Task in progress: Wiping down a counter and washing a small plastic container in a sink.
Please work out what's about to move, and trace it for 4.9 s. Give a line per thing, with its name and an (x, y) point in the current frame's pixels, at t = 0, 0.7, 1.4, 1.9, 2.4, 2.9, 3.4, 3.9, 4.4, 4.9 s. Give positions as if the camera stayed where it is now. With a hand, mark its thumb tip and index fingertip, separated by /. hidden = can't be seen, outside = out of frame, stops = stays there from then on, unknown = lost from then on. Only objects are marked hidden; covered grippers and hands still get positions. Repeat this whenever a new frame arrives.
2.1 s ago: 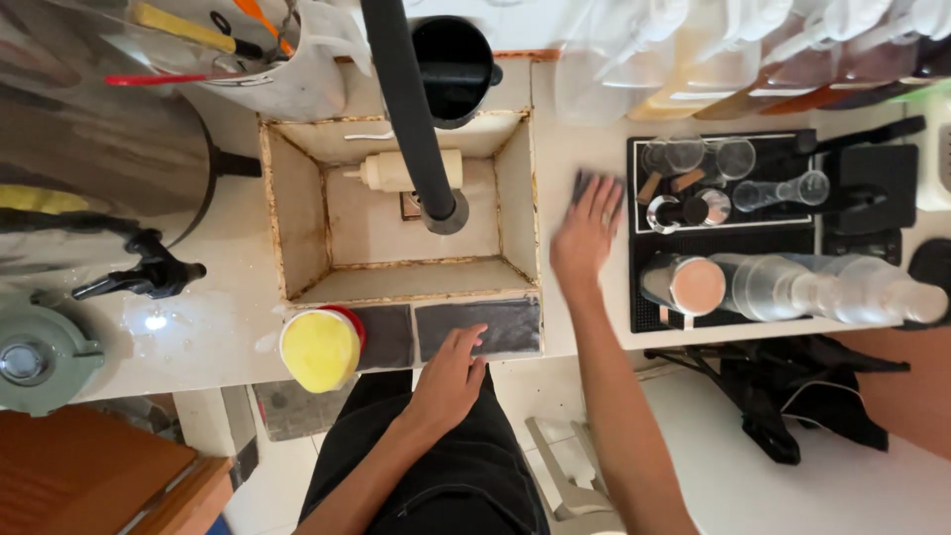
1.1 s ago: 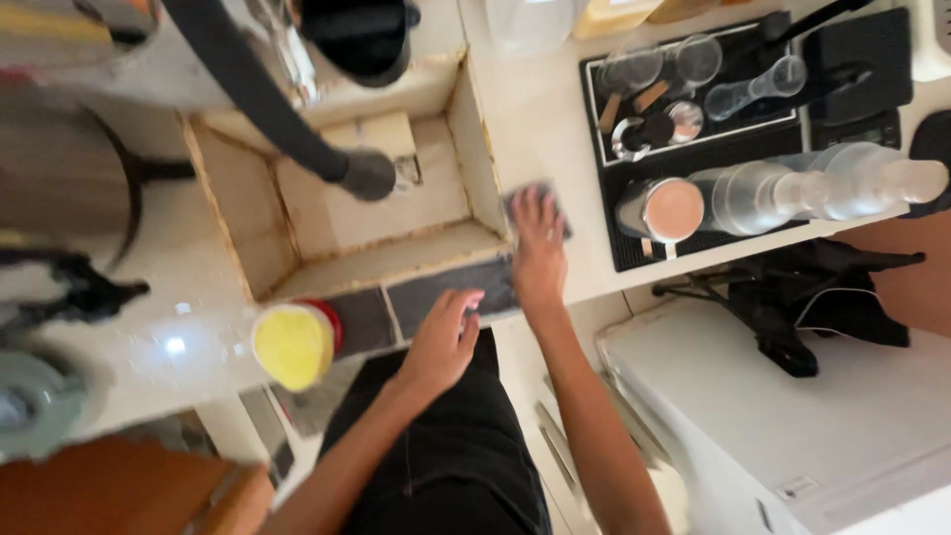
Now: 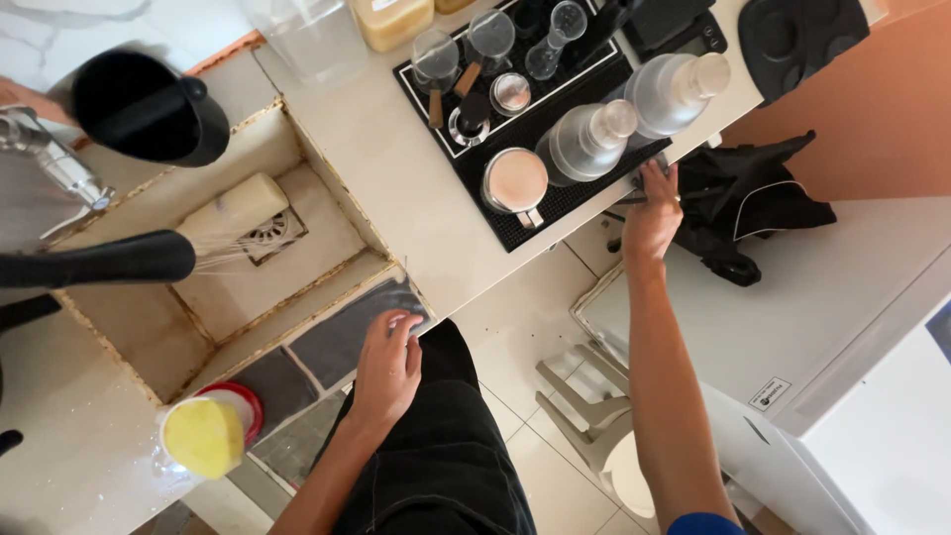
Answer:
small grey wiping cloth: (648, 174) (436, 252) (440, 272) stops
small round tub with yellow contents: (204, 435) (204, 435) (204, 435) (188, 436) (213, 417) (236, 401) (276, 381) (291, 371) (300, 368) (307, 363)
round red lid: (244, 403) (244, 403) (244, 403) (244, 403) (244, 403) (244, 403) (244, 403) (252, 405) (234, 376) (229, 392)
left hand: (415, 338)/(417, 316) (374, 343)/(374, 322) (370, 405)/(358, 369) (181, 467)/(164, 457) (217, 460)/(224, 430) (151, 491)/(141, 475) (211, 420)/(227, 418) (210, 420)/(202, 419) (217, 430)/(195, 425) (276, 397)/(257, 384)
right hand: (649, 203)/(642, 168) (451, 272)/(427, 244) (362, 376)/(340, 332) (188, 444)/(172, 429) (214, 427)/(212, 419) (239, 402)/(224, 388) (285, 384)/(276, 371) (304, 369)/(296, 354) (315, 363)/(308, 352) (306, 359)/(308, 348)

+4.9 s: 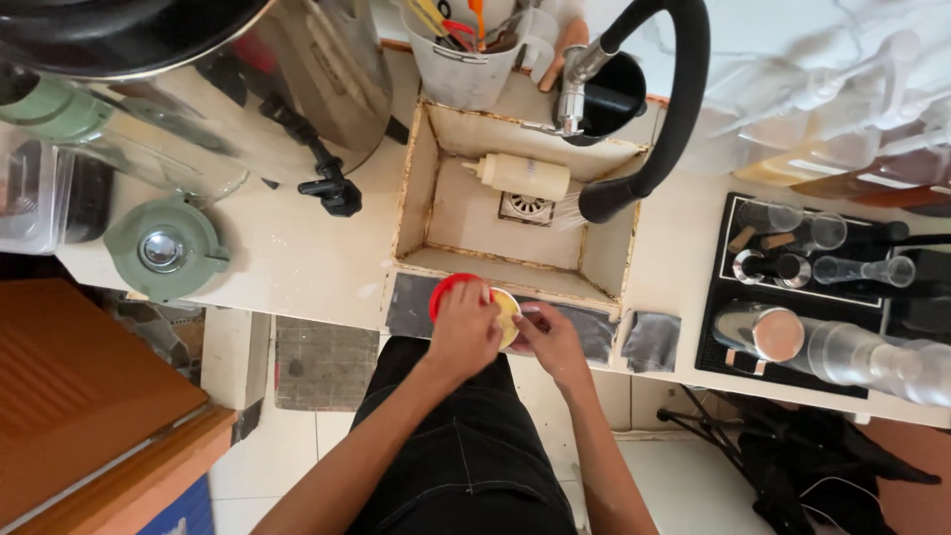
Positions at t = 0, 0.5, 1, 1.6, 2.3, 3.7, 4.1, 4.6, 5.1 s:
small round tub with yellow contents: (502, 318) (495, 320) (510, 329) (496, 325) (490, 324) (454, 201) (476, 216) stops
round red lid: (453, 293) (467, 295) (500, 314) (494, 315) (489, 319) (453, 197) (477, 212) stops
translucent plastic squeeze bottle: (526, 177) (526, 177) (526, 177) (526, 177) (526, 177) (526, 177) (526, 177) (526, 177) (559, 183)
squeeze bottle nozzle cap: (484, 168) (484, 168) (484, 168) (484, 168) (484, 168) (484, 168) (484, 168) (484, 168) (516, 174)
left hand: (498, 329)/(496, 310) (479, 317)/(482, 278) (523, 336)/(520, 293) (517, 335)/(516, 290) (507, 336)/(514, 299) (534, 193)/(542, 183) (465, 226)/(449, 206) (505, 225)/(494, 189) (533, 191)/(505, 166)
right hand: (518, 318)/(516, 311) (504, 336)/(517, 309) (538, 336)/(526, 320) (532, 318)/(521, 317) (576, 199)/(569, 199) (603, 155)/(565, 164) (584, 157)/(529, 171) (597, 157)/(546, 181) (606, 212)/(590, 199)

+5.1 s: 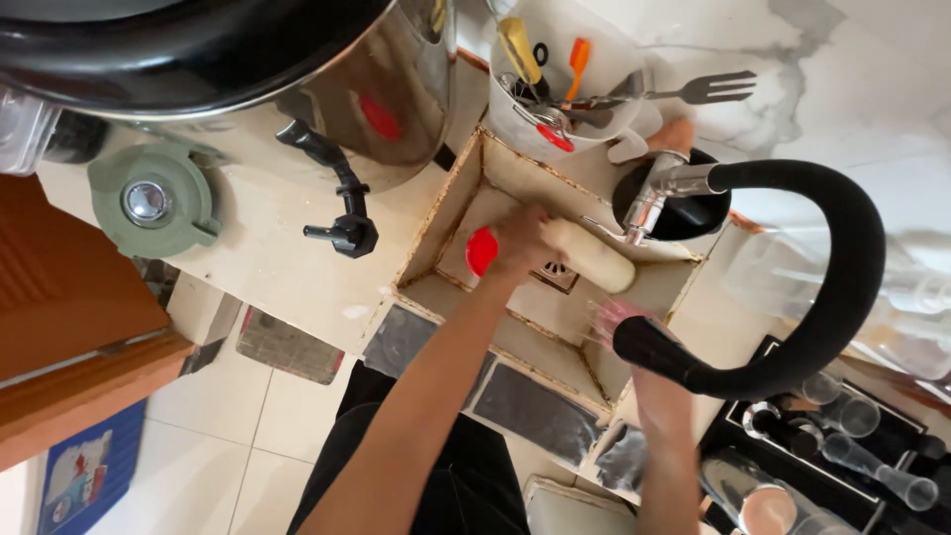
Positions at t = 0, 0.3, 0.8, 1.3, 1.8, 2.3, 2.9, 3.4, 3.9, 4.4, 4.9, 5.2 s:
translucent plastic squeeze bottle: (590, 254) (601, 279) (570, 324) (583, 358) (595, 300) (573, 312) (583, 326) (570, 319) (571, 306) (585, 318) (587, 338) (587, 346)
squeeze bottle nozzle cap: (548, 229) (589, 275) (596, 278) (605, 281) (601, 282) (562, 303) (572, 311) (564, 311) (512, 278) (484, 271) (452, 262) (452, 262)
left hand: (560, 255)/(540, 217) (585, 297)/(583, 282) (584, 261)/(573, 232) (631, 316)/(646, 251) (604, 314)/(568, 234) (582, 284)/(551, 275) (588, 317)/(561, 301) (572, 326)/(572, 297) (528, 282)/(502, 258) (479, 235)/(491, 224) (505, 305)/(515, 271) (502, 335)/(505, 305)
right hand: (631, 331)/(619, 304) (585, 293)/(629, 262) (552, 308)/(593, 282) (578, 348)/(581, 307) (584, 306)/(618, 277) (549, 309)/(576, 287) (565, 328)/(593, 306) (558, 315)/(582, 303) (551, 307)/(574, 291) (559, 321)/(597, 302) (582, 338)/(642, 320) (579, 356)/(637, 320)

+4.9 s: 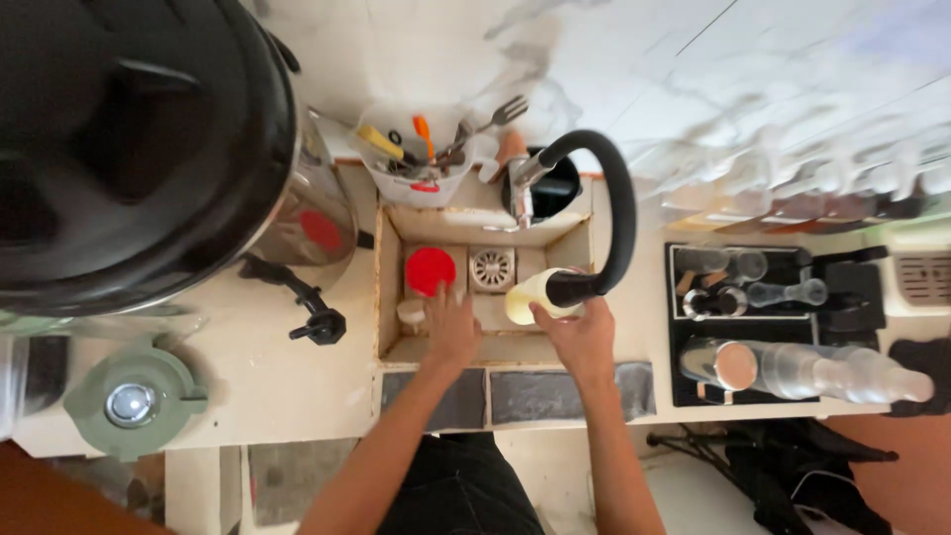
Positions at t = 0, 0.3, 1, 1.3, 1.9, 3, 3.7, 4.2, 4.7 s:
translucent plastic squeeze bottle: (532, 299) (533, 296) (514, 307) (505, 307) (541, 298) (512, 319) (517, 307) (517, 311) (511, 304)
left hand: (473, 323)/(467, 294) (484, 347)/(474, 323) (502, 347)/(486, 295) (508, 339)/(494, 283) (442, 320)/(439, 289) (451, 337)/(447, 317) (474, 332)/(473, 315) (488, 288)/(506, 293) (484, 280)/(499, 284)
right hand: (533, 304)/(565, 270) (536, 315)/(560, 271) (552, 287)/(536, 294) (535, 285)/(510, 295) (526, 314)/(553, 282) (516, 331)/(530, 300) (522, 319)/(543, 290) (556, 295)/(535, 300) (555, 289)/(554, 293)

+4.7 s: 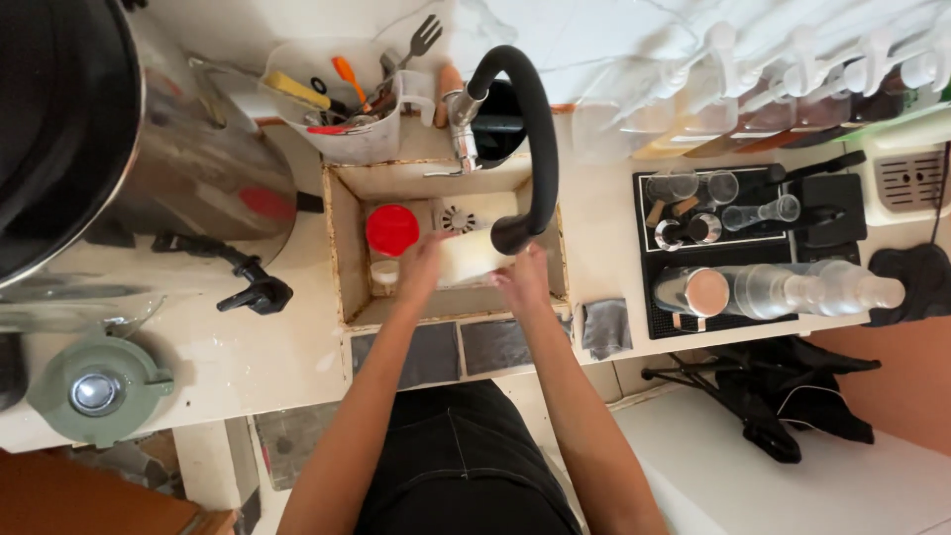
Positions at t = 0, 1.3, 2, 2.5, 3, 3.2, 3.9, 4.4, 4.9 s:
left hand: (438, 235)/(456, 238) (448, 287)/(455, 285) (456, 293)/(461, 291) (445, 291)/(450, 290) (438, 277)/(440, 277) (437, 274)/(438, 274) stops
right hand: (515, 237)/(517, 242) (477, 275)/(493, 224) (485, 270)/(497, 230) (468, 274)/(481, 232) (473, 279)/(488, 237) (472, 269)/(489, 230) (465, 273)/(481, 239) (462, 268)/(479, 235) (472, 266)/(487, 232)

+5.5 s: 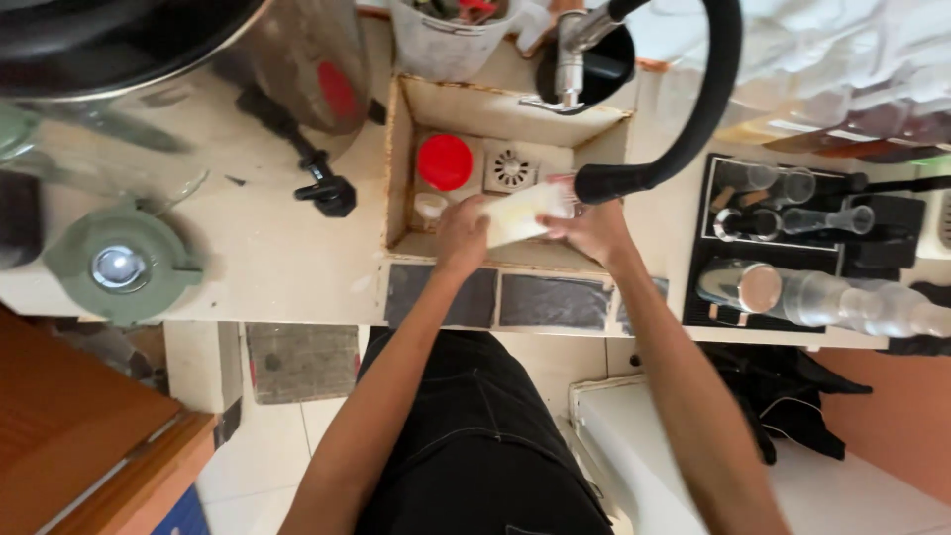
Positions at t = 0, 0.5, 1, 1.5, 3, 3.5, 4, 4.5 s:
translucent plastic squeeze bottle: (525, 214) (552, 230) (525, 211) (572, 189) (576, 215) (552, 207) (557, 216) (561, 203)
left hand: (483, 213)/(481, 201) (534, 213)/(543, 203) (469, 209)/(470, 203) (480, 216)/(481, 208) (551, 244)/(559, 235) (551, 237)/(566, 230) (531, 229)/(553, 219) (541, 241)/(564, 217)
right hand: (539, 219)/(548, 183) (551, 209)/(532, 203) (541, 191)/(556, 194) (556, 218)/(584, 172) (555, 225)/(572, 195) (544, 232)/(557, 199) (548, 246)/(554, 194) (560, 234)/(565, 177)

